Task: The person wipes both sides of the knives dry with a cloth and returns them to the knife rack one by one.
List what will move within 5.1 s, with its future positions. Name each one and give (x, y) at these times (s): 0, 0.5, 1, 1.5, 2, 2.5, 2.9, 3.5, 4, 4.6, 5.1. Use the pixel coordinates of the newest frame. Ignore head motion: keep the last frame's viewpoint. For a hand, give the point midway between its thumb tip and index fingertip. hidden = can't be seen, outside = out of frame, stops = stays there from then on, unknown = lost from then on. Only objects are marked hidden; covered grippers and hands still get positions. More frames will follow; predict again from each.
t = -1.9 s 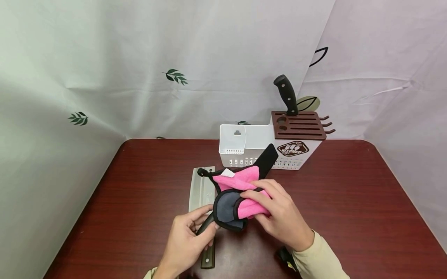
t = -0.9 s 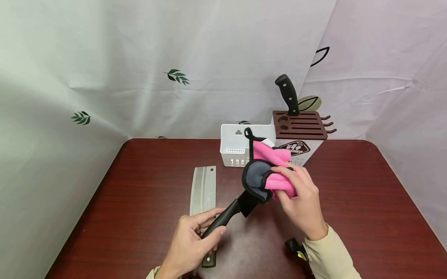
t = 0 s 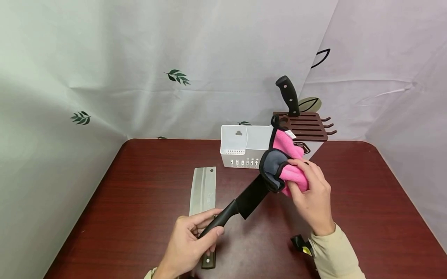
pink and gray cloth: (282, 161) (277, 165) (266, 174) (254, 186) (252, 189) (261, 177) (275, 166) (287, 160) stops
all-black knife: (239, 205) (237, 202) (236, 201) (226, 207) (224, 213) (237, 207) (243, 205) (244, 206) (242, 204) (232, 204) (239, 197)
left hand: (220, 224) (220, 222) (220, 219) (221, 215) (224, 217) (228, 221) (229, 224) (227, 226) (224, 224) (219, 224) (225, 217)
right hand: (289, 170) (283, 174) (273, 181) (260, 193) (257, 195) (268, 185) (281, 174) (294, 168) stops

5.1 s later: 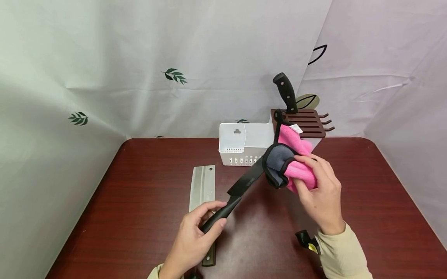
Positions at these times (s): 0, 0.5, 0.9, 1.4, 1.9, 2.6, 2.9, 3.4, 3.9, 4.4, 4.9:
pink and gray cloth: (288, 158) (278, 163) (260, 175) (244, 189) (240, 193) (250, 182) (261, 173) (275, 164) (278, 167) (263, 181) (252, 191)
all-black knife: (237, 195) (236, 193) (235, 198) (225, 221) (219, 225) (236, 212) (243, 202) (244, 198) (240, 195) (234, 197) (225, 211)
left hand: (223, 215) (225, 213) (225, 215) (227, 224) (224, 223) (225, 219) (225, 219) (223, 219) (217, 216) stops
right hand: (294, 166) (285, 172) (268, 182) (252, 197) (247, 200) (257, 187) (267, 179) (285, 171) (287, 173) (272, 189) (260, 196)

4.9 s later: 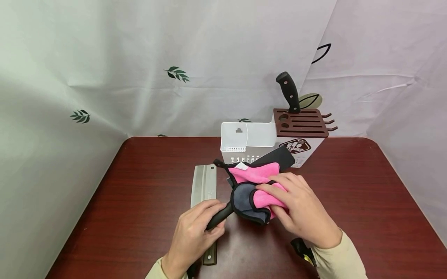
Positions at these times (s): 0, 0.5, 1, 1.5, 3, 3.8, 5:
pink and gray cloth: (254, 191) (252, 192) (256, 185) (272, 171) (320, 150) (332, 148) (333, 147)
all-black knife: (227, 210) (227, 218) (238, 213) (248, 201) (241, 193) (221, 153) (274, 92)
left hand: (219, 215) (224, 220) (226, 221) (223, 222) (214, 212) (189, 161) (257, 82)
right hand: (263, 196) (259, 197) (265, 190) (280, 177) (332, 157) (344, 156) (344, 155)

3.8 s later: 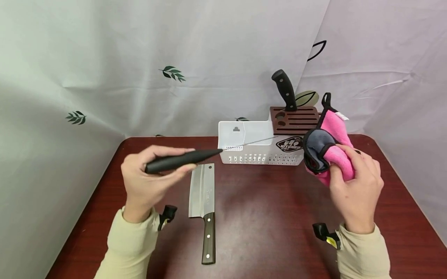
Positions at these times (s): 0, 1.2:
all-black knife: (217, 152) (268, 90)
left hand: (184, 161) (251, 81)

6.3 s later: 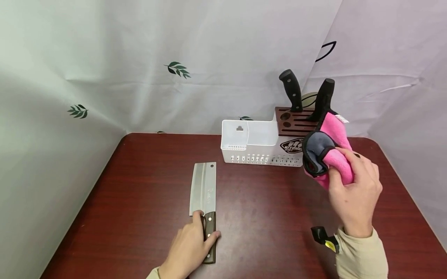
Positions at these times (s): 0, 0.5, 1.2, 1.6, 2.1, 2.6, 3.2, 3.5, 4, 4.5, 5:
pink and gray cloth: (327, 148) (325, 148) (325, 149) (326, 150) (326, 149) (313, 152) (285, 165) (268, 177) (249, 195) (253, 189) (272, 172)
steel cleaver with wooden handle: (205, 200) (205, 200) (201, 193) (194, 187) (193, 174) (210, 170) (236, 182) (237, 195) (230, 227) (241, 222) (259, 205)
left hand: (208, 226) (207, 232) (199, 222) (191, 219) (187, 211) (198, 212) (214, 225) (221, 230) (228, 235) (234, 230) (235, 232)
right hand: (338, 157) (337, 157) (337, 157) (338, 157) (339, 156) (325, 160) (293, 174) (276, 184) (257, 199) (260, 192) (278, 176)

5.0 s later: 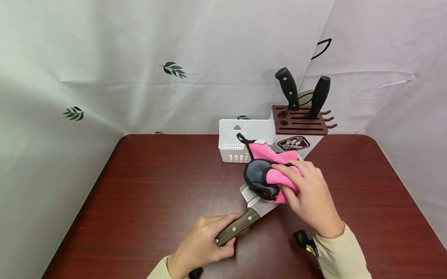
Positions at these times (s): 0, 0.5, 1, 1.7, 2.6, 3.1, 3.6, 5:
pink and gray cloth: (270, 170) (286, 163) (288, 164) (289, 165) (274, 180) (260, 190) (255, 187) (286, 167)
steel cleaver with wooden handle: (257, 204) (261, 197) (257, 194) (256, 192) (242, 189) (232, 210) (235, 216) (257, 196)
left hand: (234, 231) (231, 230) (227, 227) (225, 226) (221, 222) (222, 223) (225, 225) (224, 229)
right hand: (276, 175) (295, 168) (297, 170) (300, 171) (281, 189) (266, 197) (260, 192) (293, 172)

